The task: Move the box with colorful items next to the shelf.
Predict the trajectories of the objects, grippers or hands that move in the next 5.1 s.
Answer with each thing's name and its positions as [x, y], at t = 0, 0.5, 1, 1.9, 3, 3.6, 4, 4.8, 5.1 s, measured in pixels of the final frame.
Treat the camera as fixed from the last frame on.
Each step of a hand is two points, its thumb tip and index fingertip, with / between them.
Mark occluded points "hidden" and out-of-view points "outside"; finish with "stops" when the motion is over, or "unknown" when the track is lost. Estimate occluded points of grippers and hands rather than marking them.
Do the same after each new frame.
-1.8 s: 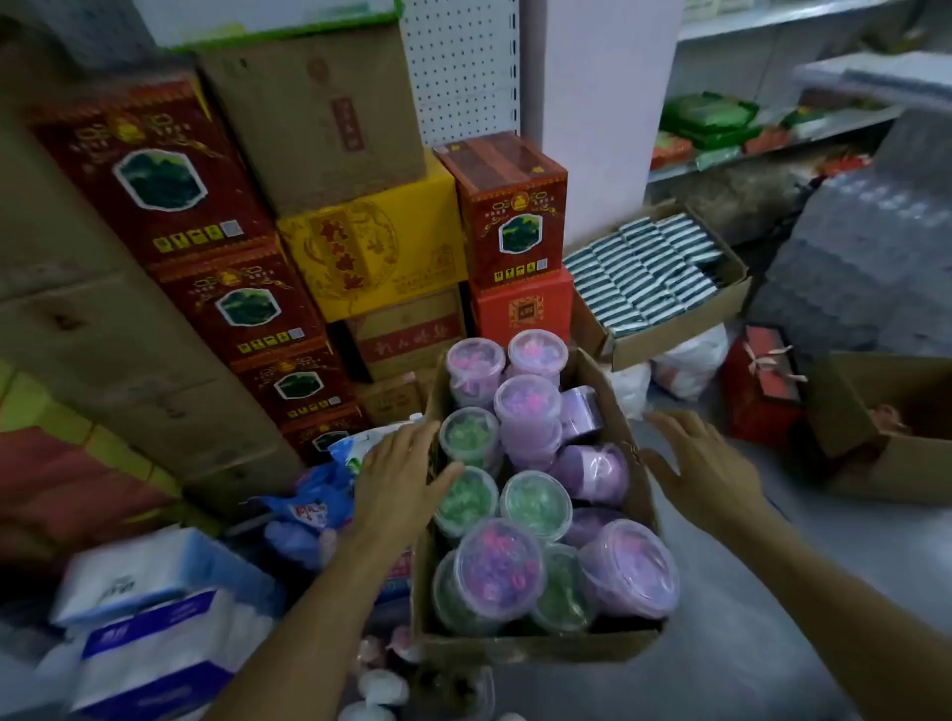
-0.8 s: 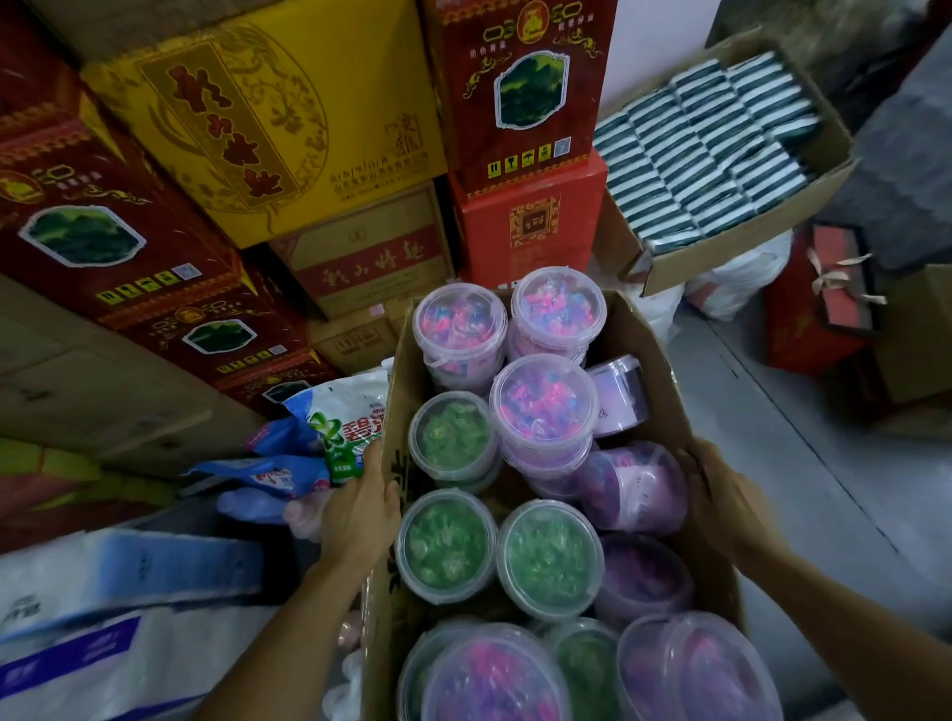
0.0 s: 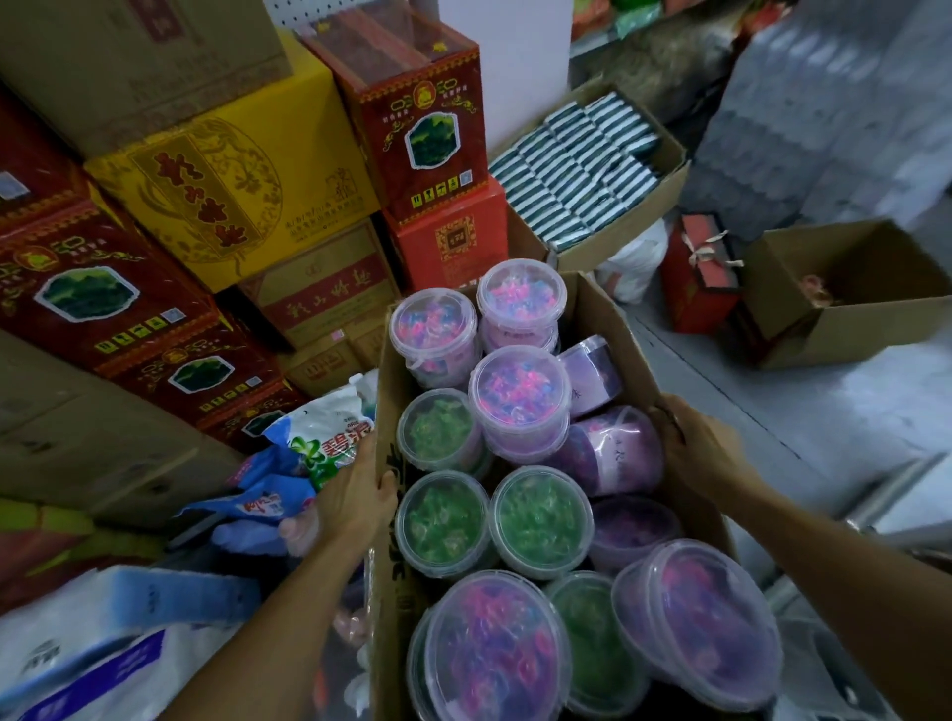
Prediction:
cardboard box of colorful tubs: [543, 505] [563, 683] outside hidden hidden hidden hidden hidden hidden
pink laundry pod tub: [434, 334] [529, 429] outside hidden hidden hidden hidden hidden hidden
pink laundry pod tub: [522, 300] [680, 445] outside hidden hidden hidden hidden hidden hidden
pink laundry pod tub: [495, 650] outside outside hidden hidden hidden hidden hidden hidden
pink laundry pod tub: [699, 621] outside outside hidden hidden hidden hidden hidden hidden
pink laundry pod tub: [521, 394] [611, 546] outside hidden hidden hidden hidden hidden hidden
pink laundry pod tub: [589, 373] [725, 591] outside hidden hidden hidden hidden hidden hidden
left hand: [387, 466]/[374, 428] [407, 532]/[414, 478] outside unknown
right hand: [655, 414]/[656, 410] [808, 718]/[806, 687] outside unknown

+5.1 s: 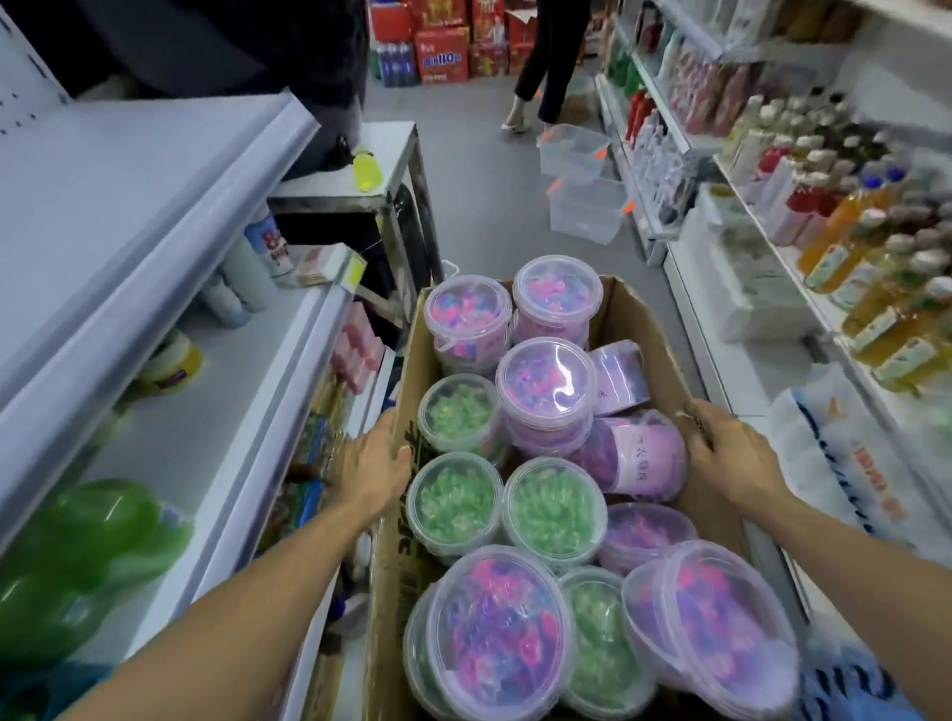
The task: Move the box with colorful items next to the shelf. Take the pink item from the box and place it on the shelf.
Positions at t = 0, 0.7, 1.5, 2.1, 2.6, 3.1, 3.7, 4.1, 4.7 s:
cardboard box of colorful tubs: [550, 502] [506, 368] [499, 369] stops
pink laundry pod tub: [469, 320] [467, 245] [463, 259] [462, 244] [458, 241] [446, 239] [412, 251] [241, 287] hidden
pink laundry pod tub: [558, 296] [518, 236] [512, 251] [511, 252] [508, 240] [509, 248] [492, 234] [363, 213] hidden
pink laundry pod tub: [500, 630] [465, 415] [457, 417] [457, 407] [457, 407] [457, 407] [457, 407] [457, 407] hidden
pink laundry pod tub: [712, 627] [582, 421] [563, 424] [558, 412] [558, 412] [558, 412] [558, 412] [558, 412] hidden
pink laundry pod tub: [547, 387] [509, 303] [501, 318] stops
pink laundry pod tub: [619, 376] [557, 307] [547, 318] [546, 314] [546, 314] [546, 314] [546, 314] [546, 314] hidden
left hand: [406, 440]/[390, 400] [422, 329]/[416, 308] [419, 339]/[411, 321] [453, 263]/[450, 275] [453, 265]/[450, 267] [443, 261]/[442, 270] [391, 281]/[386, 290] [181, 328]/[191, 349] unknown
right hand: [688, 423]/[688, 422] [591, 322]/[591, 317] [573, 338]/[581, 335] [525, 286]/[520, 259] [527, 254]/[523, 256] [530, 259]/[528, 251] [516, 227]/[513, 224] [370, 192]/[363, 199] outside

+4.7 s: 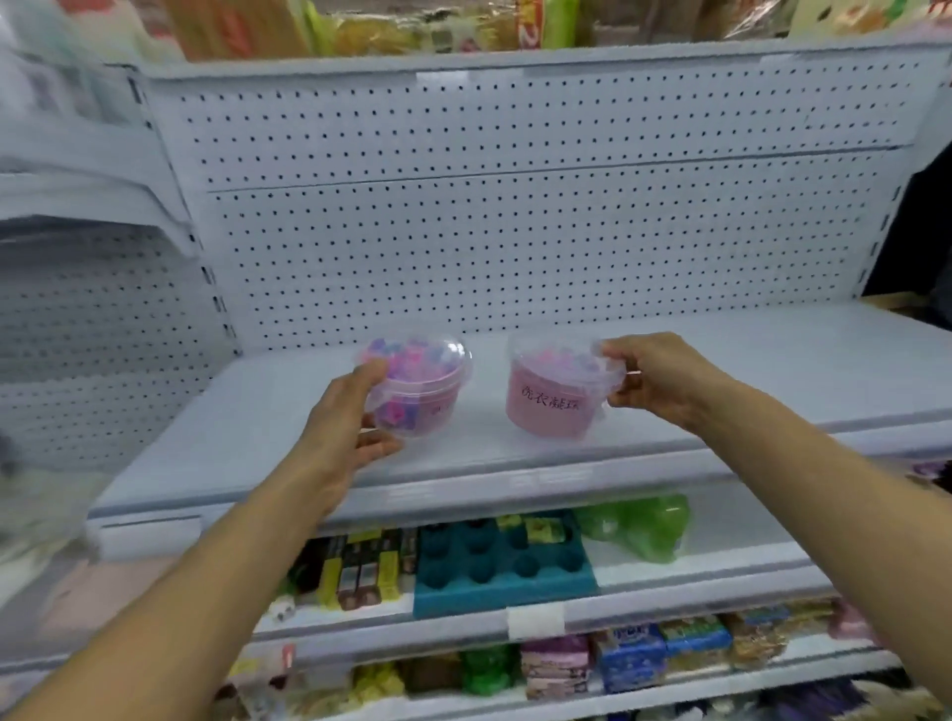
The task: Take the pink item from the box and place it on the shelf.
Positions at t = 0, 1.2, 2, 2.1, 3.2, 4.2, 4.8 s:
pink laundry pod tub: [415, 384] [171, 373] [355, 364] [364, 358] [360, 338] stops
pink laundry pod tub: [561, 384] [286, 352] [280, 346] [285, 350] [270, 348] stops
left hand: [383, 363]/[384, 372] [112, 353]/[137, 378] [253, 339]/[254, 319] [267, 347]/[270, 326] [587, 445]/[575, 395] outside outside
right hand: [602, 353]/[591, 362] [258, 350]/[272, 324] [351, 354]/[346, 332] [358, 351]/[354, 332] [644, 458]/[649, 416] outside outside

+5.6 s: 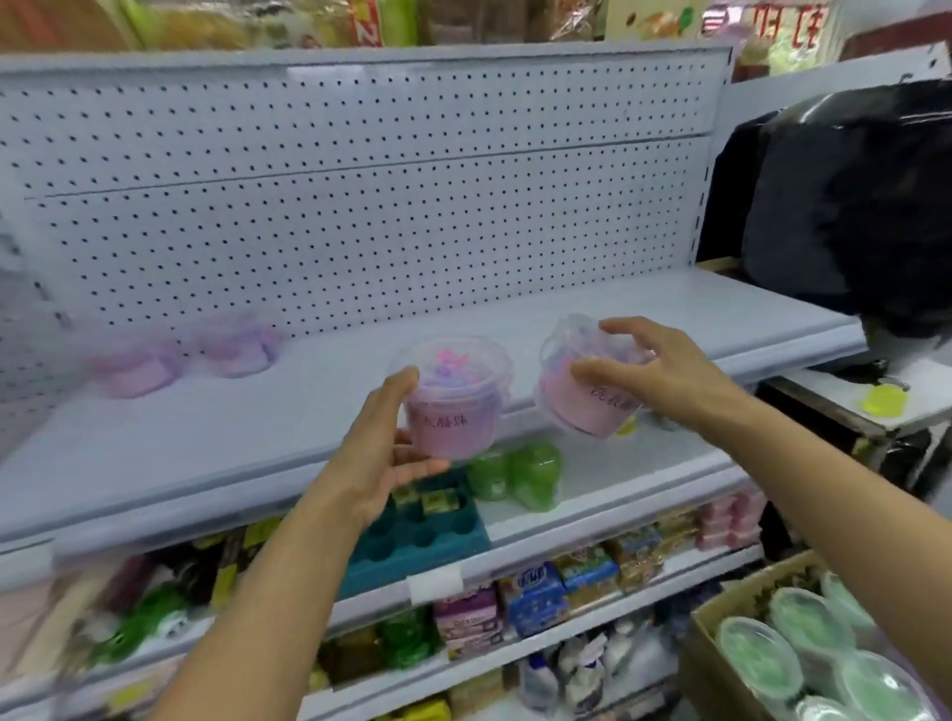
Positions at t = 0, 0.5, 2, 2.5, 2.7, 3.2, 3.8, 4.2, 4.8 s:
pink laundry pod tub: [452, 395] [225, 378] [432, 336] [417, 315] stops
pink laundry pod tub: [591, 378] [362, 347] [333, 328] [329, 319] stops
left hand: [414, 370]/[419, 384] [155, 350]/[170, 362] [330, 348]/[329, 316] [333, 341]/[328, 307] [337, 343]/[328, 302] [515, 384]/[503, 340] [907, 599]/[879, 556] [946, 604]/[912, 594] [936, 612]/[914, 625]
right hand: [579, 363]/[597, 317] [309, 343]/[343, 300] [446, 299]/[431, 300] [402, 301]/[419, 285] [407, 302]/[430, 278] [590, 385]/[602, 349] outside outside outside

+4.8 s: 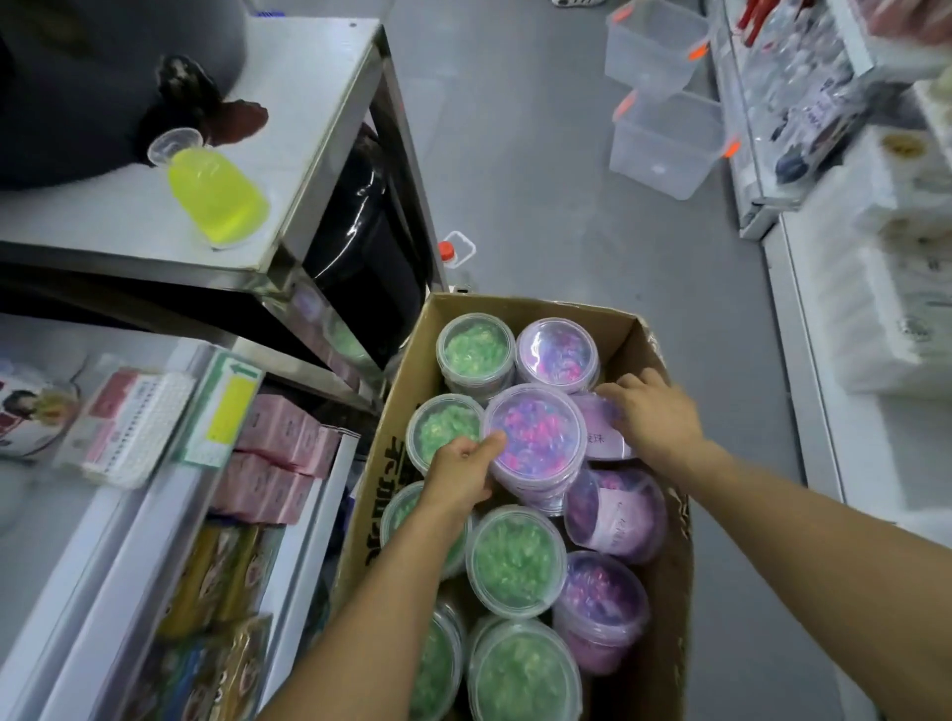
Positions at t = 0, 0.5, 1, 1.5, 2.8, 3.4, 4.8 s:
pink laundry pod tub: [534, 436] [493, 512] hidden hidden hidden hidden hidden
pink laundry pod tub: [601, 427] [632, 451] outside hidden hidden hidden hidden
left hand: [502, 433]/[496, 456] [461, 515]/[447, 520] unknown
right hand: [616, 410]/[601, 386] [664, 437]/[650, 418] unknown

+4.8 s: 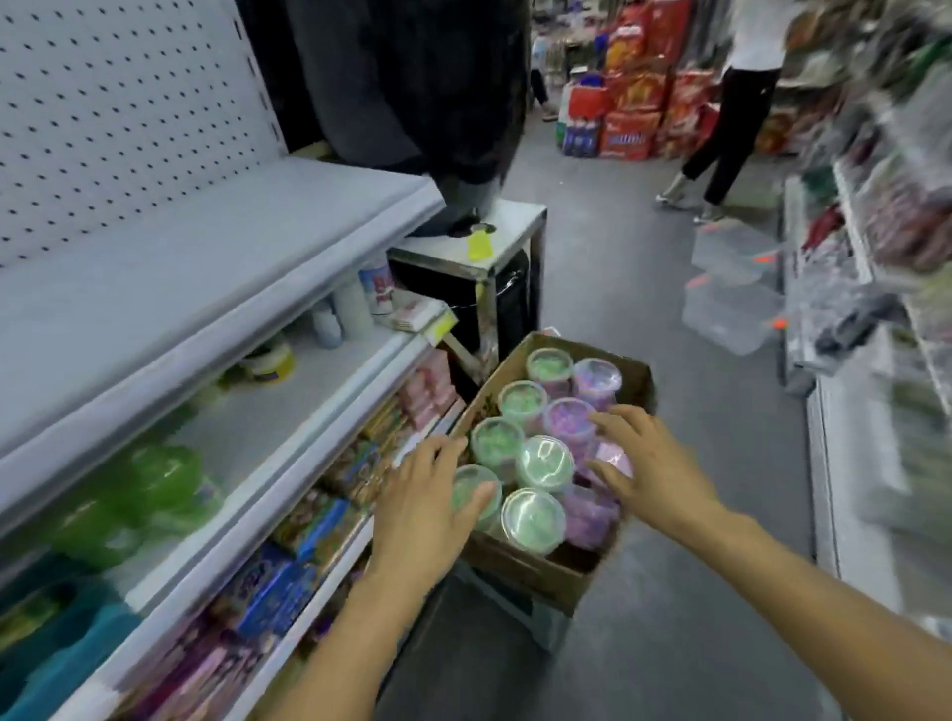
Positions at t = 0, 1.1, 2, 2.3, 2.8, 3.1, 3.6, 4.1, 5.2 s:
pink laundry pod tub: [570, 425] [572, 415] [559, 416] [466, 463] outside hidden hidden hidden outside
pink laundry pod tub: [597, 381] [595, 381] [627, 371] [563, 379] [159, 383] outside outside outside outside
left hand: [491, 482]/[463, 449] [565, 398]/[556, 400] [527, 406]/[535, 415] [425, 454]/[437, 463] outside unknown
right hand: [590, 467]/[592, 423] [610, 387]/[613, 392] [664, 362]/[667, 366] [606, 355]/[618, 359] [221, 326]/[218, 338] outside outside outside outside

